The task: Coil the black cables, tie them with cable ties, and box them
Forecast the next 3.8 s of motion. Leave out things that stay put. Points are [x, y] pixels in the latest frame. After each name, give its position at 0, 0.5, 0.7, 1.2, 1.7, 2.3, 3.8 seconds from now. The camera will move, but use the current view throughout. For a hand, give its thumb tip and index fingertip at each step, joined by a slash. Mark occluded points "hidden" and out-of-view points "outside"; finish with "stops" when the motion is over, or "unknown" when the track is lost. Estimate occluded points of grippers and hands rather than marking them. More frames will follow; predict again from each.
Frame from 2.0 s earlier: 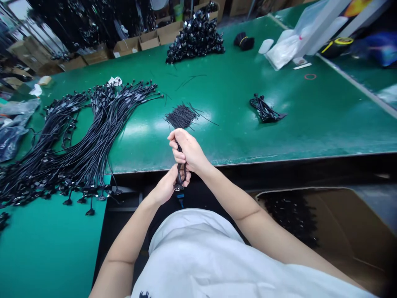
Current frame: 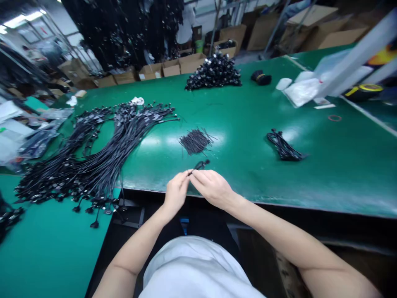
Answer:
black cable: [196, 169] [189, 190] [196, 174] [189, 167] [187, 178] [187, 170] hidden
left hand: [190, 178]/[195, 174] [192, 189]/[187, 193] [189, 183]/[194, 182] [188, 160]/[192, 158] [186, 162]/[195, 173] [196, 175]/[195, 170] [113, 179]/[115, 180]
right hand: [197, 181]/[191, 180] [197, 189]/[197, 188] [194, 181]/[195, 182] [192, 164]/[190, 167] [198, 175]/[200, 179] [199, 174]/[196, 178] unknown

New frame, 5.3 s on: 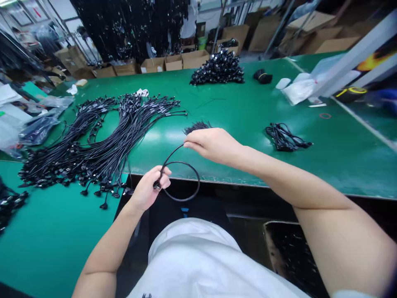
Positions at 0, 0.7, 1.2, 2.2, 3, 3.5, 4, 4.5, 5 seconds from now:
black cable: [179, 174] [159, 151] [180, 165] [172, 153] [185, 161] [191, 161] [195, 168] [199, 171] [203, 173]
left hand: [161, 170]/[169, 175] [137, 153]/[141, 152] [176, 162]/[178, 168] [151, 151]/[154, 149] [175, 155]/[180, 163] [180, 160]/[181, 176] [193, 170]/[195, 168] [198, 166]/[202, 176] [206, 170]/[208, 177]
right hand: [185, 144]/[188, 146] [215, 159]/[207, 155] [183, 177]/[188, 181] [216, 157]/[218, 160] [195, 148]/[192, 161] [200, 142]/[198, 153] [191, 145]/[189, 146] [199, 135]/[195, 148] [194, 139]/[195, 151]

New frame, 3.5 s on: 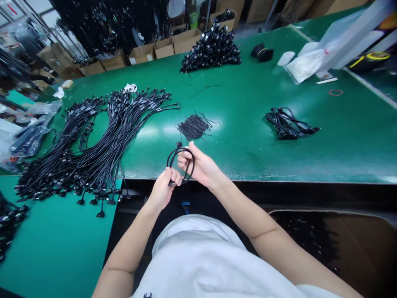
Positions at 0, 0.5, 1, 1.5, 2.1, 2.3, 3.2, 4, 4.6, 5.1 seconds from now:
black cable: [181, 165] [186, 171] [190, 175] [195, 176] [166, 152] [170, 152] [195, 161] [180, 156] [190, 156] [186, 171]
black cable tie: hidden hidden hidden hidden hidden hidden hidden [210, 120] [185, 160] [184, 159]
left hand: [169, 165]/[172, 181] [184, 174]/[188, 169] [189, 169]/[196, 178] [199, 172]/[202, 179] [168, 152]/[174, 153] [171, 153]/[176, 156] [195, 167]/[196, 173] [184, 157]/[185, 162] [188, 160]/[190, 154] [188, 172]/[188, 173]
right hand: [187, 143]/[188, 155] [178, 147]/[177, 148] [186, 135]/[185, 150] [183, 139]/[186, 152] [174, 168]/[175, 163] [175, 173]/[168, 174] [188, 151]/[185, 157] [215, 121]/[216, 121] [193, 164]/[191, 167] [190, 175]/[190, 172]

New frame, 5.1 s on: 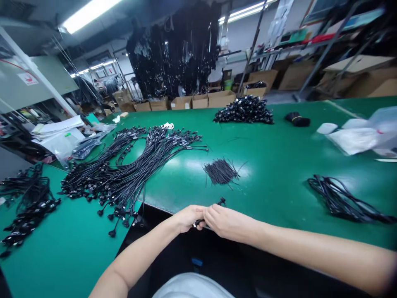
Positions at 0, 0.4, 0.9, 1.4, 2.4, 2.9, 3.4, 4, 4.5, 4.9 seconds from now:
black cable: [208, 215] [210, 211] [207, 203] [216, 210] [229, 194] [363, 204] hidden hidden hidden hidden
black cable: hidden hidden hidden hidden hidden hidden hidden [154, 178] [149, 161] [185, 156]
left hand: [211, 218]/[209, 219] [208, 215]/[208, 216] [204, 194]/[212, 204] [218, 205]/[225, 214] [239, 200]/[235, 193] [186, 210]/[189, 205] [140, 190]/[140, 188] [137, 202]/[141, 200] [156, 206]/[158, 188] [127, 188]/[124, 193]
right hand: [212, 222]/[212, 219] [211, 216]/[216, 219] [212, 197]/[213, 206] [215, 203]/[215, 209] [229, 207]/[232, 200] [342, 178]/[346, 194] unknown

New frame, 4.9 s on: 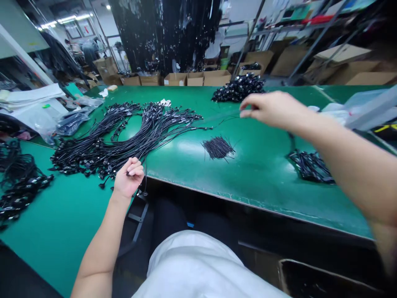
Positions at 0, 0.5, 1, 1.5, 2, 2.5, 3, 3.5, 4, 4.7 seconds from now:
black cable: [195, 126] [209, 133] [202, 140] [208, 168] [195, 158] [182, 153] [210, 171] [209, 167] [213, 178] [221, 179]
left hand: [134, 158]/[133, 162] [176, 160]/[184, 165] [169, 159]/[171, 161] [191, 168]/[196, 175] [187, 153]/[191, 156] [154, 153]/[159, 152] [208, 180]/[215, 180] [203, 165]/[203, 179] [209, 181]/[206, 190] [227, 181]/[221, 189]
right hand: [241, 115]/[243, 114] [237, 161]/[237, 168] [248, 176]/[249, 181] [229, 160]/[229, 164] [225, 196]/[222, 200] [265, 151]/[255, 153] [221, 170]/[221, 178] [223, 158]/[220, 168] [225, 156]/[213, 160] [222, 153]/[222, 160]

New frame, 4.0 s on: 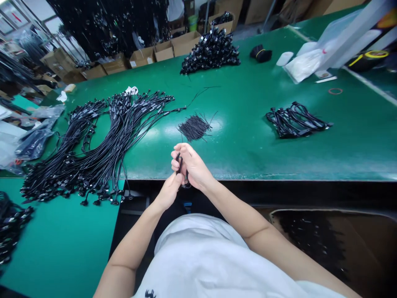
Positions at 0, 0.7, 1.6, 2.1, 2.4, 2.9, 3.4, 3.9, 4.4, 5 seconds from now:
black cable: [183, 171] [191, 169] [187, 164] [178, 162] [181, 162] [184, 154] [184, 166] [192, 165] [184, 159] [185, 164]
black cable tie: hidden hidden hidden [213, 115] [212, 115] [184, 160] [184, 160] [184, 160] [184, 161] [187, 164]
left hand: [181, 174]/[183, 182] [197, 170]/[196, 178] [188, 167]/[189, 176] [179, 164]/[181, 168] [182, 164]/[182, 170] [186, 157]/[189, 152] [183, 170]/[189, 166] [188, 171]/[192, 166] [181, 160]/[184, 163] [186, 172]/[192, 170]
right hand: [183, 147]/[178, 152] [186, 142]/[188, 149] [196, 135]/[188, 139] [219, 120]/[220, 121] [214, 114]/[218, 114] [190, 163]/[187, 164] [180, 178]/[184, 176] [190, 169]/[192, 176] [184, 154]/[188, 162] [187, 161]/[191, 168]

